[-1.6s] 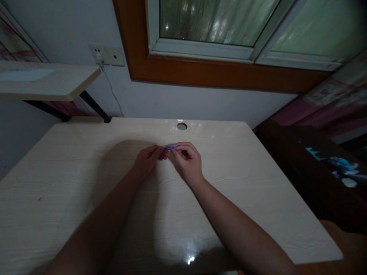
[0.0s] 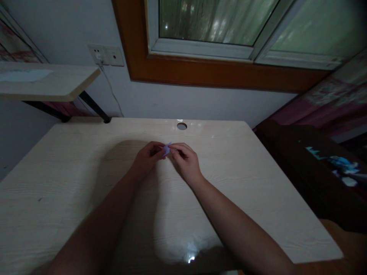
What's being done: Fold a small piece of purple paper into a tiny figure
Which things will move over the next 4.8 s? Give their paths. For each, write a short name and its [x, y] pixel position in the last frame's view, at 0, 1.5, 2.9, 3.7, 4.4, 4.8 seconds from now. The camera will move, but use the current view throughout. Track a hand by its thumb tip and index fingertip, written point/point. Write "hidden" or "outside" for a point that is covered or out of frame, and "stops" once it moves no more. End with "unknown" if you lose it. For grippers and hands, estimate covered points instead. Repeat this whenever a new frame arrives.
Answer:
right hand: [173, 150]/[168, 148] [175, 150]/[173, 144] [176, 149]/[175, 144] [172, 150]/[171, 146] [175, 148]/[175, 144] [174, 148]/[174, 145]

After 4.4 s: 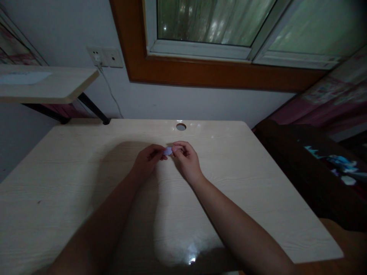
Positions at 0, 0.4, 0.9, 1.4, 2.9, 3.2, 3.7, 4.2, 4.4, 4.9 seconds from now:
right hand: [174, 149]/[175, 145] [173, 149]/[173, 146] [168, 153]/[167, 151] [169, 153]/[166, 153] [168, 154]/[165, 154] [169, 152]/[168, 152] stops

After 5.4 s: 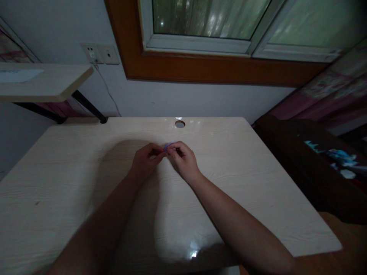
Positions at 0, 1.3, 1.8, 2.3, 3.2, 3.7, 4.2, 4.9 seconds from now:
right hand: [170, 149]/[167, 150] [168, 151]/[167, 150] [169, 150]/[168, 149] [169, 150]/[168, 148] [169, 150]/[169, 148] [167, 152]/[171, 145] [167, 151]/[173, 145] [173, 147]/[177, 142]

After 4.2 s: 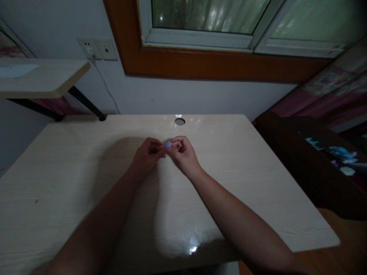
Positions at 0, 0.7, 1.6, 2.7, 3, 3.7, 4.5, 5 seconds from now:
left hand: [167, 151]/[161, 145] [167, 152]/[160, 146] [167, 151]/[160, 144] [166, 150]/[165, 153] [166, 150]/[163, 154] [164, 149]/[162, 154] [165, 150]/[162, 154] [167, 152]/[164, 155]
right hand: [167, 149]/[173, 142] [172, 144]/[177, 139] [169, 147]/[177, 138] [169, 146]/[176, 138] [171, 145]/[176, 138] [175, 141]/[178, 134] [170, 145]/[177, 135] [172, 144]/[178, 135]

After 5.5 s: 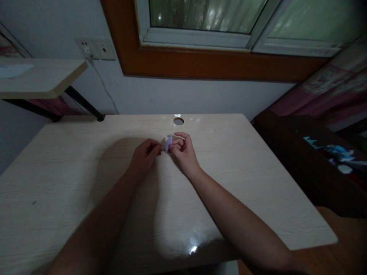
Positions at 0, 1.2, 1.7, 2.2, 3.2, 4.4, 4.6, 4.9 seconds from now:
right hand: [170, 146]/[176, 135] [169, 145]/[171, 143] [165, 149]/[165, 147] [166, 148]/[164, 148] [167, 147]/[166, 148] [167, 147]/[167, 143] [167, 147]/[168, 142] [167, 147]/[169, 140]

